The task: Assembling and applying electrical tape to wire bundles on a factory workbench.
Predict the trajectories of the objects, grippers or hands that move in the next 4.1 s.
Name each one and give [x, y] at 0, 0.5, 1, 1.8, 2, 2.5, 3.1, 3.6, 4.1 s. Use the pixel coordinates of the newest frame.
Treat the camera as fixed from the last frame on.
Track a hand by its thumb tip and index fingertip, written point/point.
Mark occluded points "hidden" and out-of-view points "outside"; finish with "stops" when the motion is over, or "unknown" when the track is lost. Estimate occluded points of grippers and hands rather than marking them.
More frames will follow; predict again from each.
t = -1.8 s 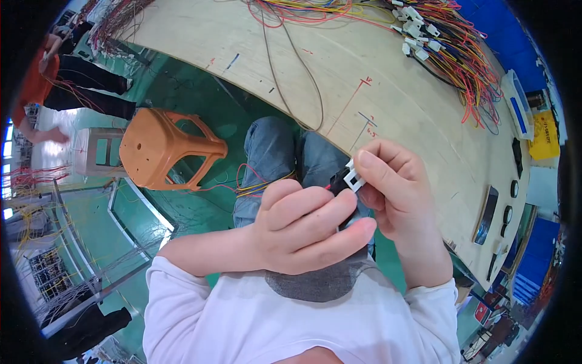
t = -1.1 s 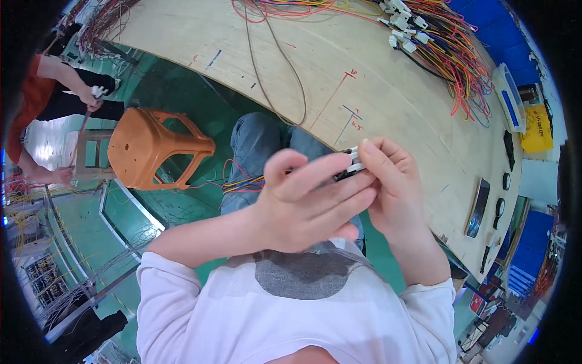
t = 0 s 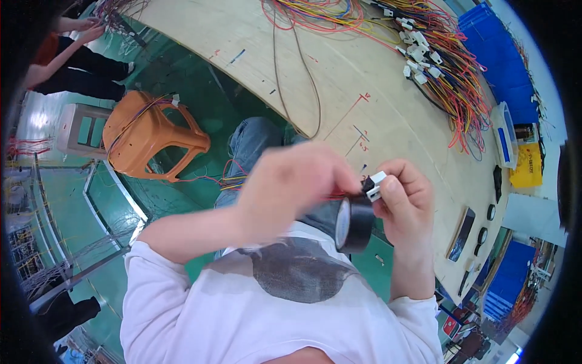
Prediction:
black electrical tape roll: [355, 224] [344, 177] [331, 165] [344, 176] [312, 158] [342, 177] [334, 166] [336, 221] [327, 167]
multicolored wire harness with white connectors: [336, 195] [261, 179] [313, 202] [246, 182] [237, 175] [227, 184] [216, 186] [225, 192] [222, 191]
left hand: [348, 207]/[355, 181] [345, 200]/[338, 171] [342, 181]/[352, 183] [355, 191]/[357, 198] [323, 167]/[340, 152] [354, 204]/[359, 171] [353, 196]/[347, 132] [343, 203]/[344, 196] [342, 206]/[345, 151]
right hand: [386, 177]/[377, 176] [376, 164]/[371, 170] [344, 191]/[352, 185] [363, 204]/[363, 190] [364, 209]/[373, 197] [367, 187]/[376, 180] [373, 185]/[390, 180] [395, 203]/[406, 180] [337, 193]/[343, 185]

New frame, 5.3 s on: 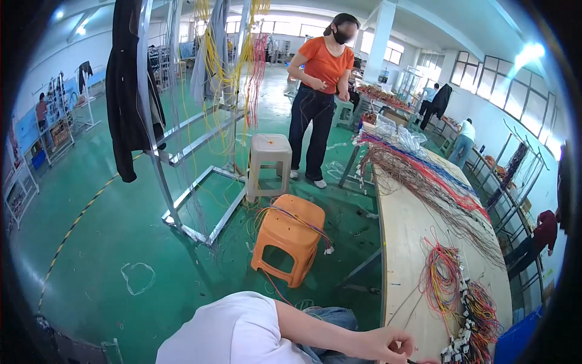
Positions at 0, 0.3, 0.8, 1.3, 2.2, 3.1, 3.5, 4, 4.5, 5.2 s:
black electrical tape roll: [392, 359] [394, 360] [396, 347] [405, 340] [394, 352] outside [398, 346] [398, 344] [389, 354] [378, 354]
multicolored wire harness with white connectors: [296, 306] [302, 305] [318, 304] [327, 307] [334, 311] [332, 317] [330, 310] [332, 317] [333, 317] [405, 349]
left hand: [411, 356]/[409, 354] outside/[407, 352] [397, 360]/[406, 352] [401, 356]/[411, 350] outside/[406, 356] outside/[401, 356] [393, 359]/[404, 349] [391, 358]/[407, 333] outside/[403, 351] [398, 320]/[391, 347]
right hand: [434, 363]/[428, 359] [409, 359]/[408, 360] outside [417, 358]/outside [402, 361]/[404, 361] [403, 360]/[408, 358] [403, 357]/[407, 356] [413, 356]/[411, 357] [424, 362]/outside [416, 348]/[414, 348]

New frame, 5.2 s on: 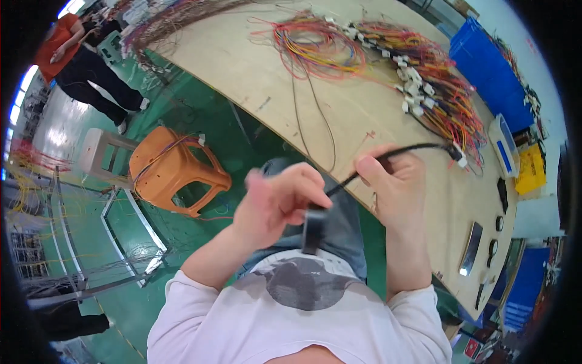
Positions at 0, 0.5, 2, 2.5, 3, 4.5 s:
black electrical tape roll: [315, 229] [309, 190] [424, 185] stops
multicolored wire harness with white connectors: [344, 184] [289, 159] [268, 203] [219, 186] [236, 160] [278, 209]
left hand: [276, 178]/[321, 202] [293, 179]/[293, 175] [264, 203]/[260, 194] [216, 226]/[226, 244] [233, 204]/[250, 217] [292, 218]/[286, 213]
right hand: [361, 161]/[359, 160] [303, 197]/[300, 167] [434, 178]/[440, 165] [287, 118]/[256, 122] [291, 104]/[261, 112] [281, 191]/[277, 192]

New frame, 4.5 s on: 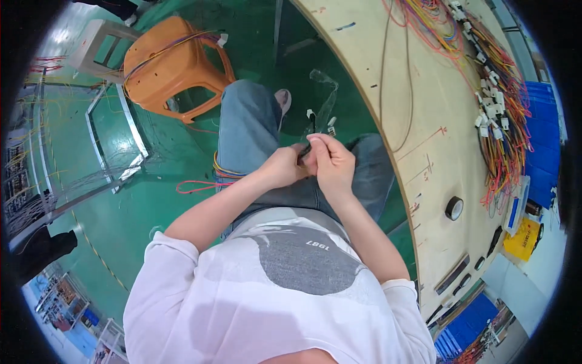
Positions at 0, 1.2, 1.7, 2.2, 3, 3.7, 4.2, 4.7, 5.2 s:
black electrical tape roll: [454, 208] [454, 208] [454, 208] [451, 206] [302, 194] [296, 194] [289, 182] [326, 198] [322, 198]
multicolored wire harness with white connectors: [298, 157] [283, 178] [305, 172] [292, 169] [280, 170] [276, 167] [236, 168] [276, 169] [271, 159]
left hand: [308, 170]/[302, 161] [269, 172]/[278, 142] [301, 182]/[303, 177] [266, 168]/[265, 168] [280, 188]/[286, 177] [282, 194]/[287, 186] [279, 190]/[284, 185] [306, 215]/[319, 199] [307, 175]/[318, 185]
right hand: [315, 141]/[308, 140] [307, 180]/[308, 180] [310, 181]/[308, 178] [440, 220]/[456, 211] [308, 194]/[318, 173] [300, 174]/[298, 178] [268, 157]/[271, 146] [339, 158]/[317, 166] [322, 201]/[334, 188]

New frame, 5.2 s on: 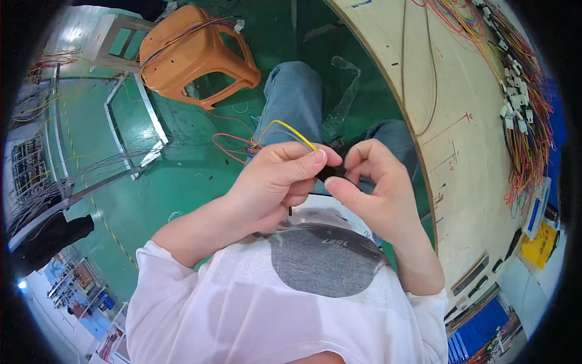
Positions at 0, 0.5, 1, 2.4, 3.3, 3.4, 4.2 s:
black electrical tape roll: [333, 176] hidden hidden [496, 185] stops
multicolored wire harness with white connectors: [282, 136] [308, 139] [312, 152] [230, 97] [61, 91] [130, 77] hidden
left hand: [321, 153]/[333, 166] [317, 171]/[306, 169] [274, 218]/[253, 221] [175, 49]/[209, 58] unknown
right hand: [337, 183]/[350, 169] [319, 192]/[311, 187] [380, 257]/[380, 252] [238, 82]/[237, 92] [159, 117]/[196, 141] [214, 114]/[250, 143] unknown

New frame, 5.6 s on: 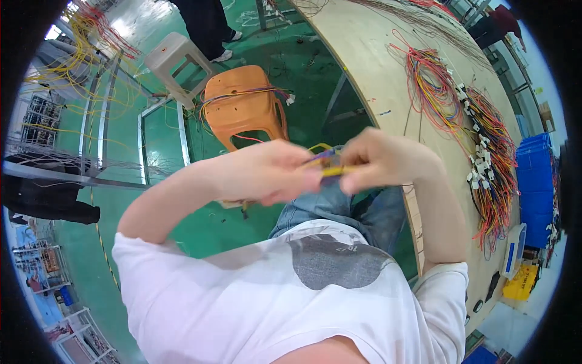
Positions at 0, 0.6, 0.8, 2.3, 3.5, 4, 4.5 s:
multicolored wire harness with white connectors: [323, 167] [247, 136] [195, 94] [217, 145] [177, 120] [312, 144] [353, 193]
left hand: [320, 178]/[300, 192] [140, 137]/[152, 141] [99, 101]/[115, 118] [174, 127]/[181, 139] [125, 116]/[127, 121] [301, 132]/[298, 145] [347, 228]/[361, 209]
right hand: [344, 192]/[354, 180] [405, 190]/[412, 202] [430, 173]/[428, 189] [455, 169]/[454, 179] [457, 163]/[454, 180] [356, 123]/[358, 130] [360, 191]/[365, 198]

